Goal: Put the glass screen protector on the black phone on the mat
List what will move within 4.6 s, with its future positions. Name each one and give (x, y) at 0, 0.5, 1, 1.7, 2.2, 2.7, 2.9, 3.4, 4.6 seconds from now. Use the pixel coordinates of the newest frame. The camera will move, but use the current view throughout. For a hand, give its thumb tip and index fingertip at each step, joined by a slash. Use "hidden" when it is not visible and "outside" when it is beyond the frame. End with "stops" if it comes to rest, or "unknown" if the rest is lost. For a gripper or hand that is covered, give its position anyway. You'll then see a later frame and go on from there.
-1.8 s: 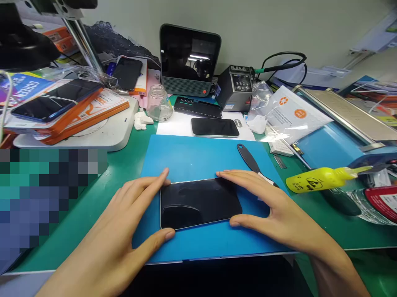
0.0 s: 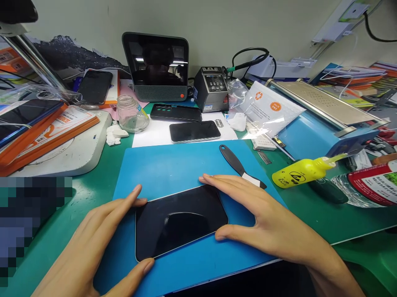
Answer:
black phone with silver edge: (181, 221) (181, 221) (181, 221) (181, 221) (181, 221) (181, 221) (181, 221) (182, 222) (182, 231)
right hand: (212, 236)/(203, 177) (212, 235)/(202, 179) (212, 236)/(202, 179) (213, 224)/(202, 177) (213, 220)/(200, 177) (212, 226)/(201, 177) (210, 232)/(205, 174) (211, 234)/(206, 181) (213, 237)/(209, 187)

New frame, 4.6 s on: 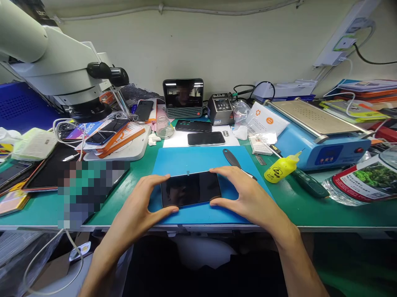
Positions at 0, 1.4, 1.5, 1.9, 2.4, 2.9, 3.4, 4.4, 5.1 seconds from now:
white cleaning wipe: (248, 176) (214, 175) (209, 176) (195, 181) (196, 175) (192, 173) (199, 174) (207, 176) (202, 184)
right hand: (210, 199)/(209, 170) (203, 199)/(201, 180) (189, 201)/(191, 182) (175, 212)/(177, 190) (175, 203)/(181, 182) (172, 196)/(176, 178) (179, 197)/(184, 179) (189, 196)/(193, 181) (179, 214)/(185, 191)

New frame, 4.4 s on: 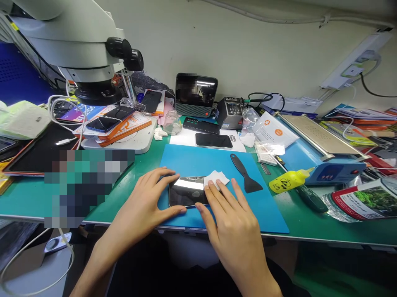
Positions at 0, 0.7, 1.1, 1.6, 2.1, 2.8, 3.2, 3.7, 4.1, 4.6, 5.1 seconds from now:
white cleaning wipe: (216, 181) (212, 188) (220, 179) (222, 177) (223, 184) (201, 179) (198, 193) (182, 178) (180, 176) (195, 185) (216, 191)
left hand: (184, 204)/(181, 176) (183, 205)/(180, 178) (183, 205)/(180, 178) (183, 205)/(180, 177) (182, 203)/(179, 177) (177, 201)/(175, 164) (176, 201)/(175, 165) (168, 196)/(175, 168) (166, 199)/(176, 169) (176, 201)/(179, 168) (179, 202)/(178, 167)
right hand: (200, 200)/(203, 185) (189, 219)/(196, 194) (206, 200)/(208, 181) (210, 197)/(210, 179) (212, 210)/(212, 188) (180, 212)/(185, 187) (174, 245)/(185, 209) (155, 217)/(165, 188) (156, 210)/(164, 186) (187, 211)/(183, 193) (207, 218)/(201, 199)

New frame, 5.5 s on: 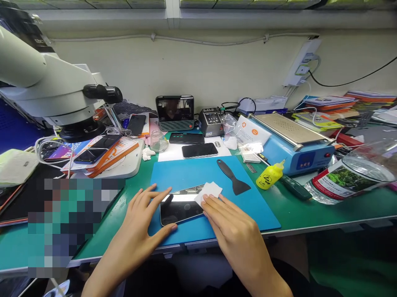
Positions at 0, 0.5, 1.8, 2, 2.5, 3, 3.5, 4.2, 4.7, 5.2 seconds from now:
clear glass screen protector: hidden hidden (190, 200) (192, 198) (183, 177) (182, 178) stops
white cleaning wipe: (208, 194) (232, 189) stops
yellow squeeze bottle: (270, 176) (270, 176) (270, 176) (270, 176) (270, 176) (270, 176) (270, 176) (269, 174) (243, 199) (231, 208)
left hand: (171, 218)/(171, 189) (169, 222)/(176, 205) (163, 219)/(185, 203) (159, 211)/(181, 198) (160, 168)/(167, 170) (168, 188)/(165, 165) (165, 188)/(162, 165) (163, 186)/(163, 163) (159, 188)/(160, 170) (154, 191)/(159, 180)
right hand: (210, 209)/(199, 200) (240, 188)/(231, 171) (210, 195)/(198, 185) (216, 190)/(211, 170) (226, 185)/(218, 168) (226, 183)/(218, 169) (282, 193)/(281, 181) (265, 179)/(274, 170) (243, 206)/(245, 186) (233, 215)/(227, 201)

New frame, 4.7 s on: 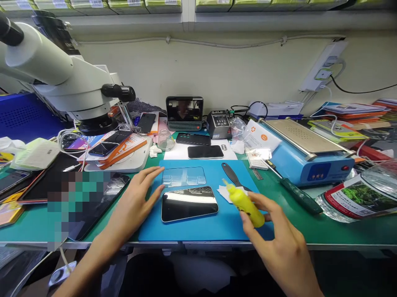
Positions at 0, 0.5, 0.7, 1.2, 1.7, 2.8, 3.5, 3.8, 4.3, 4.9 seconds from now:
white cleaning wipe: (231, 194) (231, 194) (231, 194) (231, 194) (231, 194) (207, 198) (211, 199) (205, 205) (184, 204) (179, 202)
yellow squeeze bottle: (245, 205) (230, 212) (230, 211) (249, 205) (291, 196) (280, 194) stops
left hand: (162, 186)/(164, 168) (157, 187)/(162, 177) (157, 188)/(163, 177) (156, 190)/(163, 179) (155, 192)/(161, 180) (157, 188)/(160, 181) (156, 189)/(160, 182) (156, 188)/(160, 183) (155, 188)/(159, 184) (148, 184)/(153, 185)
right hand: (244, 212)/(247, 192) (233, 220)/(227, 205) (234, 220)/(228, 205) (262, 208)/(249, 195) (283, 197)/(295, 187) (207, 205)/(202, 194) (200, 222)/(198, 198) (188, 234)/(190, 205) (158, 235)/(166, 203) (149, 240)/(158, 206)

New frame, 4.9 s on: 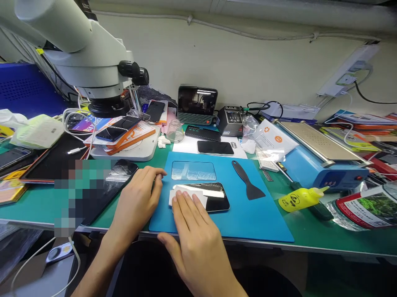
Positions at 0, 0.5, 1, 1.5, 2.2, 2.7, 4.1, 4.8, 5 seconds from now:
white cleaning wipe: (188, 197) (183, 197) (182, 196) (187, 194) (203, 208) (212, 210) (225, 189) (247, 214) (262, 207)
left hand: (161, 176)/(165, 177) (160, 176)/(165, 177) (160, 176)/(165, 177) (161, 176)/(165, 176) (162, 176)/(165, 176) (162, 177)/(165, 177) (163, 178)/(165, 177) (165, 178)/(166, 177) (168, 177)/(170, 170)
right hand: (162, 233)/(171, 200) (158, 232)/(166, 198) (156, 227)/(165, 197) (166, 222)/(172, 194) (183, 246)/(186, 213) (192, 243)/(196, 210) (213, 205)/(212, 184) (258, 215)/(249, 209) (267, 199)/(257, 194)

